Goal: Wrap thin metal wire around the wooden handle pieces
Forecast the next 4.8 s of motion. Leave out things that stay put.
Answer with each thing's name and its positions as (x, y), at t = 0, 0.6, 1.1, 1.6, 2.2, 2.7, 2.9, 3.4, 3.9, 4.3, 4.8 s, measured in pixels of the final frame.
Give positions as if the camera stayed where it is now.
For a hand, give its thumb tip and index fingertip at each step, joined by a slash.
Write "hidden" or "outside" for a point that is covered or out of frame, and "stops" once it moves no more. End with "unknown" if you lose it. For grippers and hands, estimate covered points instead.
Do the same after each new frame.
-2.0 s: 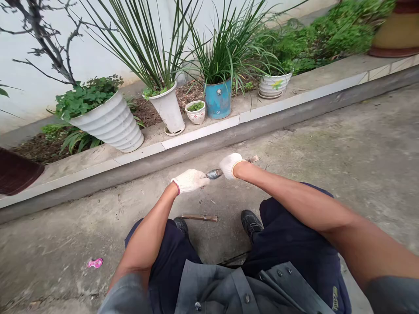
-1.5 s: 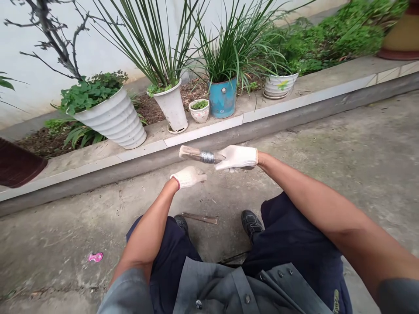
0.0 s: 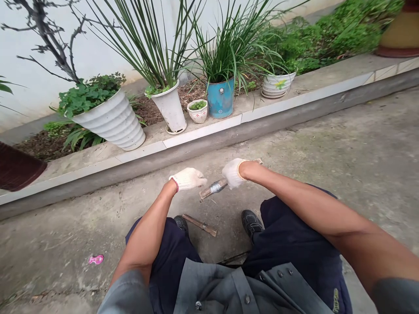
wooden handle with wire coil: (227, 181) (216, 156) (226, 185) (217, 159) (228, 178) (216, 155) (219, 162) (231, 173) (228, 167) (220, 163) (221, 161)
thin brown wooden stick: (200, 225) (201, 222) (201, 219) (200, 225) (199, 210) (203, 215) (207, 221) (214, 229) (213, 228) (213, 228) (217, 232)
left hand: (207, 182)/(199, 188) (208, 182)/(201, 187) (205, 179)/(198, 184) (206, 183)/(199, 189) (204, 180)/(196, 185) (204, 178)/(195, 183) (203, 176)/(196, 179) (205, 178)/(197, 184) (210, 186)/(202, 191) (206, 185)/(202, 187) (211, 180)/(201, 188)
right hand: (233, 189)/(233, 184) (214, 165)/(220, 165) (233, 192)/(235, 185) (218, 169)/(224, 166) (233, 184)/(233, 179) (215, 164)/(222, 163) (218, 174)/(224, 171) (236, 179)/(235, 175) (233, 175)/(233, 170) (222, 177)/(228, 172) unknown

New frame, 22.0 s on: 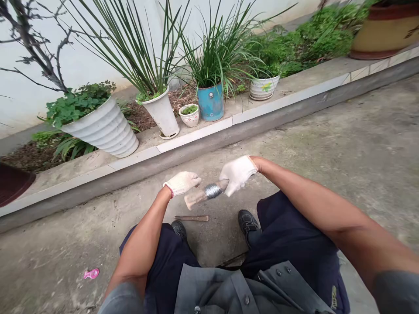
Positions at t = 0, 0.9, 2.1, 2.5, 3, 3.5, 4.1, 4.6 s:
wooden handle with wire coil: (222, 186) (222, 191) (225, 194) (213, 163) (214, 165) (215, 167) (215, 199) (214, 164)
thin brown wooden stick: (192, 218) (191, 214) (197, 215) (197, 215) (199, 216) (202, 217) (203, 225) (205, 225)
left hand: (201, 182)/(196, 189) (201, 184)/(194, 190) (205, 189)/(200, 197) (210, 186)/(208, 195) (204, 185)/(201, 192) (210, 186)/(206, 195) (202, 182)/(197, 190) (212, 187)/(207, 196)
right hand: (228, 197)/(232, 192) (231, 201)/(234, 195) (231, 199)/(231, 193) (214, 171)/(218, 168) unknown

